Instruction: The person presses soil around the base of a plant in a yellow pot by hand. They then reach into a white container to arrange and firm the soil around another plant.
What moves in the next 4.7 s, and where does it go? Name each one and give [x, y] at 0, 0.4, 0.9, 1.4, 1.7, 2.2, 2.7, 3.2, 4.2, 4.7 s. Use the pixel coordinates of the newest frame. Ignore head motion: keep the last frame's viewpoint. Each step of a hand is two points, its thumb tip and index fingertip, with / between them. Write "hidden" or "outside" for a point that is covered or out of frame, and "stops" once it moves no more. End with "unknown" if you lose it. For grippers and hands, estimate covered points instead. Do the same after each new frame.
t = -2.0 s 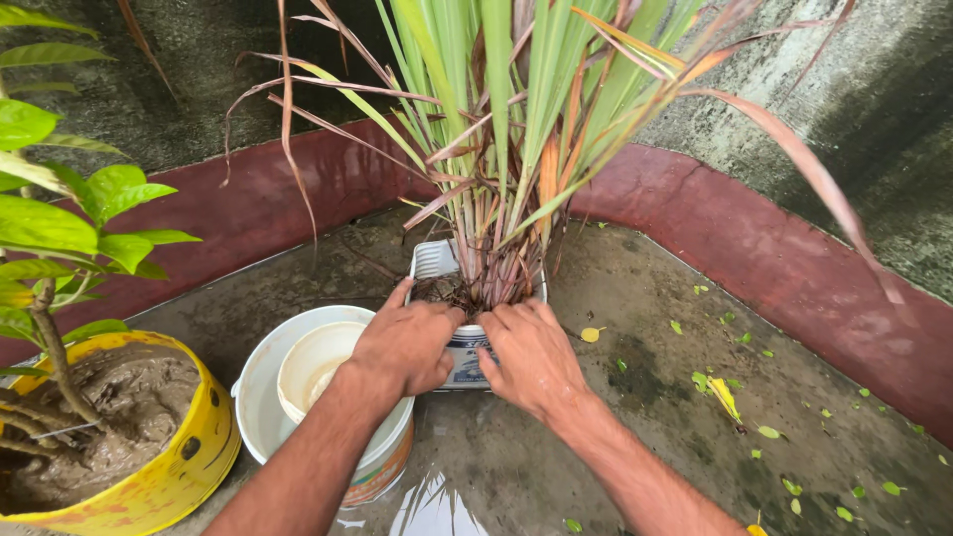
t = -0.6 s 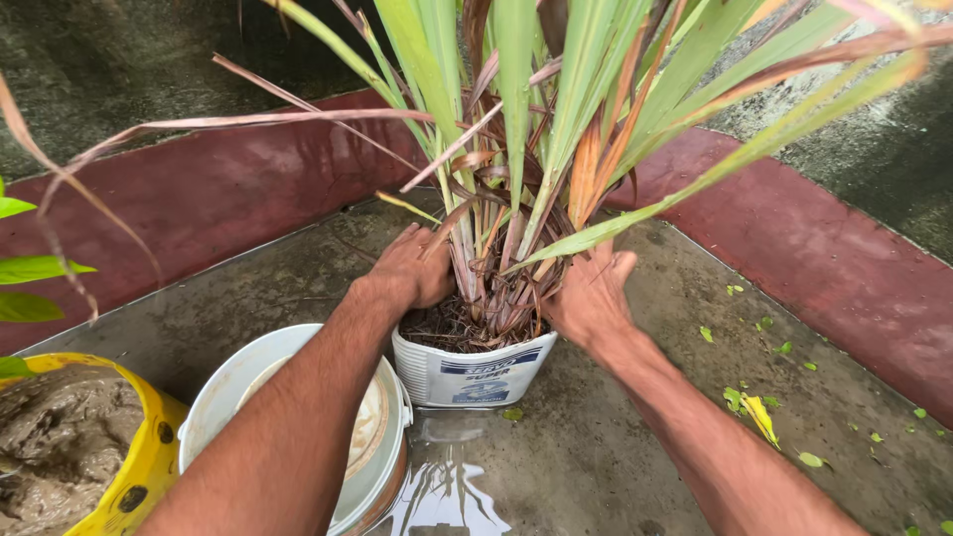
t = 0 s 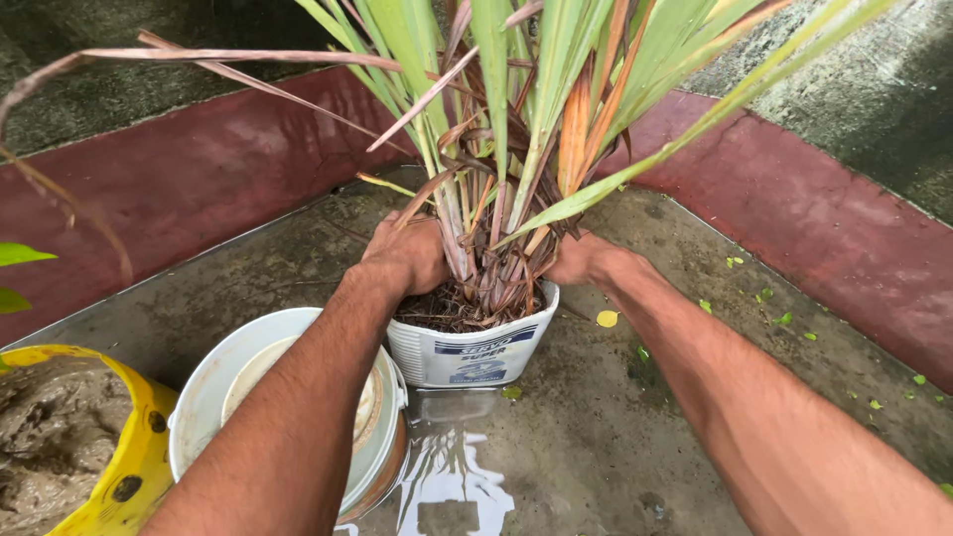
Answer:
left hand: [452, 262]/[450, 245] [440, 273]/[459, 244] [434, 276]/[436, 263] [435, 274]/[429, 254] [439, 283]/[430, 256] [455, 286]/[434, 269] [449, 289]/[432, 277] [442, 282]/[432, 275] [462, 291]/[441, 279] [471, 307]/[427, 317]
right hand: [527, 264]/[529, 246] [545, 264]/[532, 249] [538, 256]/[522, 246] [519, 258]/[519, 251] [536, 263]/[529, 239] [533, 265]/[535, 227] [546, 291]/[553, 276] [535, 277]/[536, 258] [554, 299]/[541, 264] [532, 308]/[552, 288]

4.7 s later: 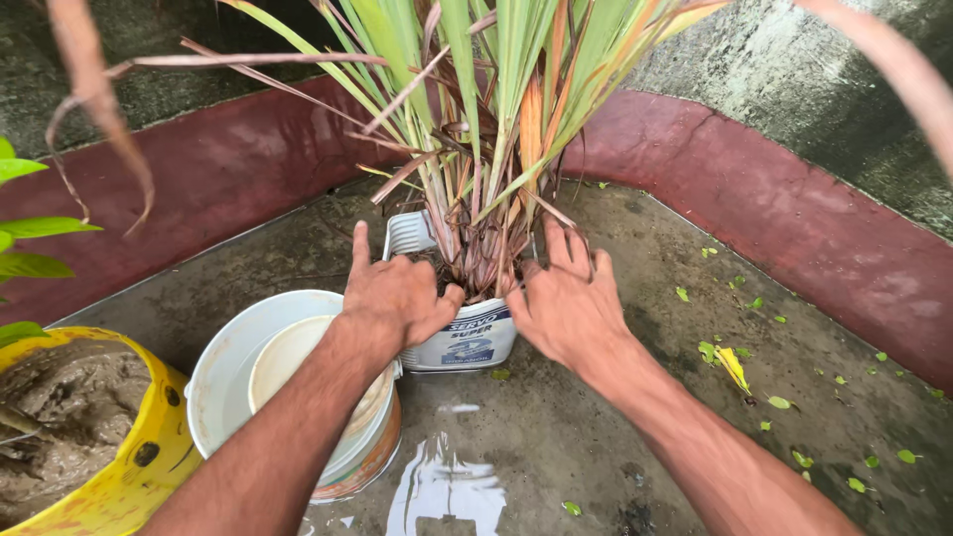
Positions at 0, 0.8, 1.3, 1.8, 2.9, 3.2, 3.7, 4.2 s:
small cream plastic tub: [313, 380] [313, 380] [267, 387] [227, 385] [247, 362] [247, 362] [247, 362] [252, 350]
left hand: [457, 289]/[417, 301] [413, 330]/[402, 309] [417, 327]/[430, 308] [439, 332]/[454, 308] [462, 322]/[462, 310] [473, 318]/[468, 310] [451, 325]/[446, 308] [436, 324]/[409, 309]
right hand: [513, 288]/[532, 272] [490, 332]/[462, 301] [497, 329]/[473, 298] [513, 327]/[487, 301] [515, 325]/[496, 302] [517, 310]/[487, 288] [523, 309]/[505, 285] [533, 304]/[521, 284]

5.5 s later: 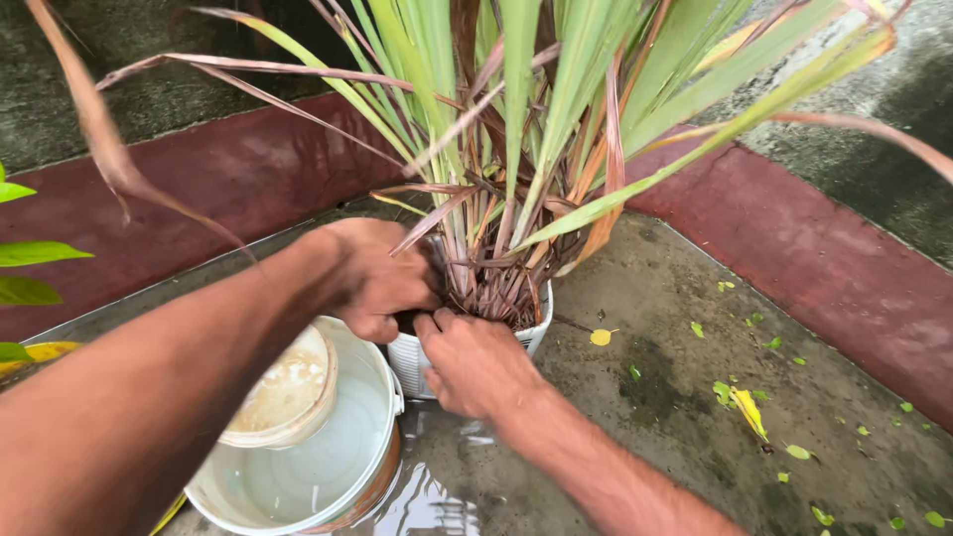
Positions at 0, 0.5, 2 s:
small cream plastic tub: [271, 384] [282, 368] [304, 374]
left hand: [378, 322]/[378, 299] [397, 354]/[402, 312] [402, 354]/[428, 300]
right hand: [433, 374]/[436, 333] [423, 356]/[438, 340] [429, 358]/[441, 339]

